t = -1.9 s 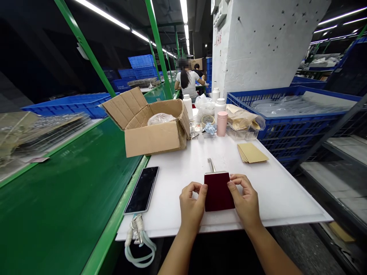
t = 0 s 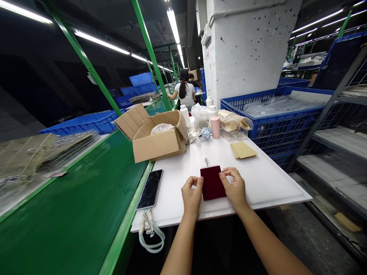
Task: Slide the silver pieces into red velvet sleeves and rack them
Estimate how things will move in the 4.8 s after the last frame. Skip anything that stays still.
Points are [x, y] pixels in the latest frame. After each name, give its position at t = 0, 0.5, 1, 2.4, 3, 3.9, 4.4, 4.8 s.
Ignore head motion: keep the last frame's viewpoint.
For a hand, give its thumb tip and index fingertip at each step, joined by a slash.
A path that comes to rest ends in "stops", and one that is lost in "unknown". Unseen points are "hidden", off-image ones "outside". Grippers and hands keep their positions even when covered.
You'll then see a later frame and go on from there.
silver curved stand with red velvet base: [213, 182] [212, 182] [212, 182] [211, 180] [211, 178] [212, 169] [214, 170] [206, 171]
left hand: [202, 178]/[201, 184] [202, 176]/[200, 185] [201, 173]/[197, 178] [208, 177]/[206, 175] [211, 190]/[209, 184] [220, 187]/[214, 173] [219, 186]/[212, 172] [210, 182]/[206, 175]
right hand: [222, 173]/[222, 178] [222, 173]/[223, 178] [222, 172]/[222, 178] [215, 173]/[218, 168] [216, 190]/[216, 180] [220, 176]/[218, 176] [221, 180]/[216, 175] [219, 182]/[211, 178]

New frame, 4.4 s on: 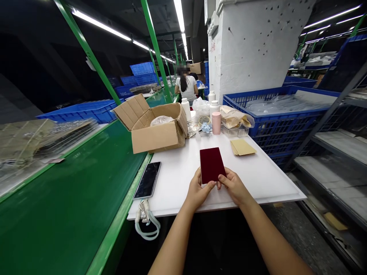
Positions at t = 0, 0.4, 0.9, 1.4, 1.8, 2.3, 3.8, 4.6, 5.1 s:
silver curved stand with red velvet base: [212, 165] [205, 165] [204, 165] [206, 166] [205, 166] [200, 166] [216, 173] [217, 173] [214, 176]
left hand: [216, 181]/[210, 167] [208, 176]/[204, 169] [205, 178]/[203, 170] [206, 180]/[205, 172] [210, 180]/[210, 178] [207, 180]/[208, 175] [216, 187]/[216, 175] [214, 183]/[213, 176] [218, 185]/[210, 179]
right hand: [219, 175]/[214, 170] [217, 177]/[209, 173] [226, 169]/[212, 174] [223, 175]/[215, 177] [224, 176]/[216, 171] [219, 181]/[217, 167] [227, 164]/[230, 178] [223, 175]/[217, 178] [221, 178]/[216, 180]

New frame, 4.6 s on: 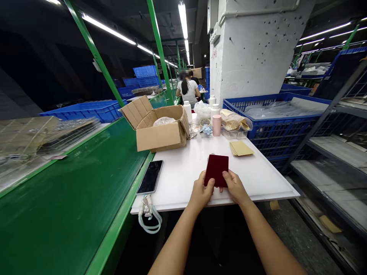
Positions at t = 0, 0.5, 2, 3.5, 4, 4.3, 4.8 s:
left hand: [214, 179]/[213, 174] [218, 181]/[210, 176] [215, 183]/[212, 171] [202, 182]/[208, 172] [204, 183]/[209, 174] [204, 183]/[209, 176] [202, 180]/[208, 179]
right hand: [223, 171]/[217, 175] [221, 174]/[216, 176] [223, 176]/[221, 170] [222, 179]/[220, 171] stops

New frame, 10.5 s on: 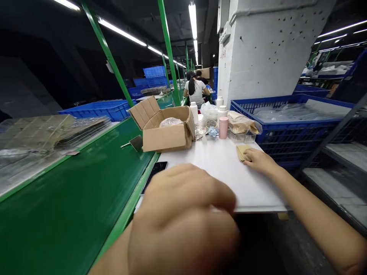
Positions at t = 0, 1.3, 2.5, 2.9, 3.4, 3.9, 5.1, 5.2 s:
right hand: [245, 160]/[245, 157] [218, 152]/[217, 154] [219, 153]/[219, 155] stops

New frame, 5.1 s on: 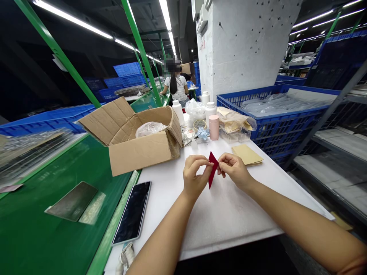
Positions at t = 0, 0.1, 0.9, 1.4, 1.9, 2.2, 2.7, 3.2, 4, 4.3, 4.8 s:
red velvet adhesive pad: [213, 168] [213, 168] [212, 168] [213, 168] [212, 168] [212, 168] [215, 164] [213, 167] [192, 156] [196, 159] [197, 160]
tan backing paper sheet: hidden hidden hidden hidden hidden hidden hidden [215, 169] [272, 125] [247, 124] [226, 120]
left hand: [211, 166]/[209, 166] [210, 166]/[209, 166] [212, 166]/[209, 168] [212, 167]/[209, 169] [211, 166]/[211, 168] [213, 166]/[213, 166] [216, 167]/[215, 166] [212, 162]/[211, 165] [184, 158]/[184, 157] [185, 157]/[187, 156] [187, 157]/[189, 155]
right hand: [218, 164]/[219, 165] [218, 165]/[219, 165] [218, 165]/[219, 166] [218, 165]/[219, 166] [218, 165]/[219, 166] [218, 165]/[219, 166] [217, 165]/[217, 166] [218, 164]/[219, 165] [271, 129]/[275, 131] [250, 132]/[243, 127] [225, 122]/[225, 124]

